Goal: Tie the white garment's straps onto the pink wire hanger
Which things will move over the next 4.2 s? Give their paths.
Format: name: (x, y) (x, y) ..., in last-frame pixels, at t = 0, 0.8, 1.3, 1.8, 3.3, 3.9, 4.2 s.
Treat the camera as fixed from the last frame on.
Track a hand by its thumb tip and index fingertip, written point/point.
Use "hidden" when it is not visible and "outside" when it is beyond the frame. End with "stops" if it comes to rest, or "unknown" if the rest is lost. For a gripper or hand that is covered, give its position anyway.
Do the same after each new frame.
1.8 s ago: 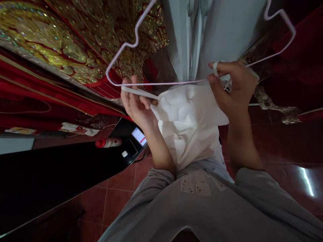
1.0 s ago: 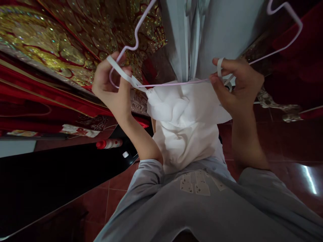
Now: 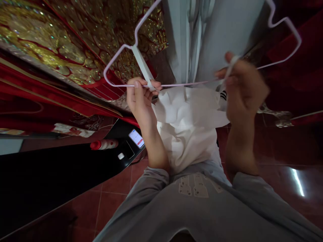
white garment with straps: (188, 126) (190, 125) (190, 125) (186, 127) (188, 126) (194, 121) (193, 127)
left hand: (135, 77)/(145, 86) (147, 77)/(147, 85) (152, 84)/(151, 83) (105, 58)/(128, 56) (143, 79)/(151, 87) (146, 80)/(151, 87) (150, 80)/(155, 87)
right hand: (231, 81)/(233, 56) (243, 56)/(266, 15) (199, 91)/(193, 82) (205, 87)/(199, 85) (228, 83)/(228, 85) (322, 51)/outside unknown

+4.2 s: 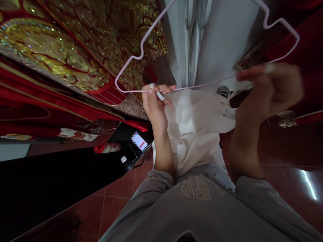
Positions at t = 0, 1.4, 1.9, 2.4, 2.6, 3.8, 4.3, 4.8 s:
white garment with straps: (194, 129) (185, 128) (185, 130) (189, 124) (190, 124) (189, 130) (186, 127) (189, 129)
left hand: (152, 85)/(156, 92) (155, 81)/(138, 69) (127, 80)/(138, 75) (144, 80)/(148, 83) (147, 83)/(150, 84) (161, 97)/(162, 100) (84, 89)/(97, 63) (146, 85)/(152, 87)

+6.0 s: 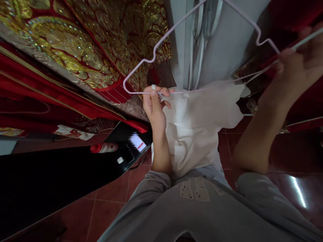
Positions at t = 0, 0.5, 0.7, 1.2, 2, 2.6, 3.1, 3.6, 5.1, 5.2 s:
white garment with straps: (194, 125) (195, 130) (194, 129) (191, 131) (191, 132) (193, 128) (192, 130) (193, 132) (190, 129) (190, 129)
left hand: (154, 88)/(159, 91) (158, 89)/(162, 91) (144, 96)/(149, 90) (157, 89)/(136, 71) (148, 81)/(146, 80) (153, 80)/(154, 86) (152, 78)/(152, 84) (161, 85)/(156, 88) (154, 86)/(157, 91) (154, 86)/(156, 91)
right hand: (284, 35)/(286, 20) (214, 85)/(207, 86) (212, 89)/(206, 89) (208, 98)/(204, 84) (204, 100)/(201, 86) (267, 63)/(289, 48) (231, 65)/(247, 39) (204, 98)/(200, 89) unknown

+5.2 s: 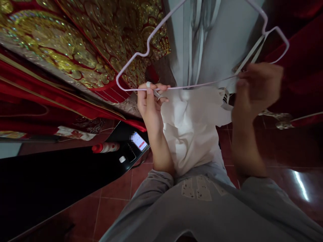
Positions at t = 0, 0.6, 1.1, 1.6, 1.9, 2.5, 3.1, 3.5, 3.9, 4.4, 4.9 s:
pink wire hanger: (202, 84) (203, 85) (208, 84) (210, 86) (210, 85) (215, 84) (209, 80) (209, 83) (204, 86) stops
left hand: (151, 84)/(154, 89) (150, 86)/(154, 89) (153, 84)/(157, 90) (141, 94)/(141, 87) (115, 91)/(116, 81) (154, 58)/(148, 62) (144, 81)/(151, 90) (142, 79)/(149, 89) (140, 80)/(148, 90) (150, 83)/(151, 85) (117, 64)/(144, 62)

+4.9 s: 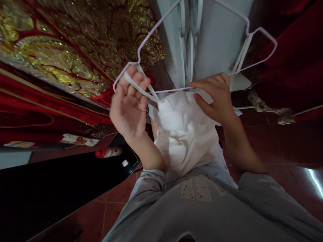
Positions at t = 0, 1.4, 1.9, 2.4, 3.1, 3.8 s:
pink wire hanger: (195, 87) (189, 88) (188, 89) (190, 88) (196, 88) (196, 89)
left hand: (109, 76)/(134, 71) (135, 91)/(143, 95) (132, 87)/(139, 95) (138, 90)/(143, 95) (117, 103)/(111, 95) (142, 71)/(133, 68)
right hand: (194, 96)/(187, 87) (209, 93)/(212, 86) (262, 53)/(264, 40) (296, 79)/outside (201, 92)/(200, 83) (195, 100)/(196, 88)

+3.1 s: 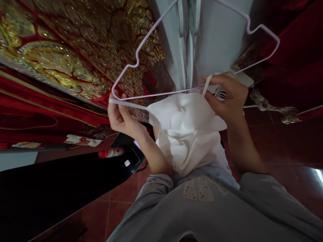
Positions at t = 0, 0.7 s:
left hand: (118, 105)/(112, 96) (142, 72)/(132, 70)
right hand: (200, 92)/(200, 83) (195, 100)/(196, 88)

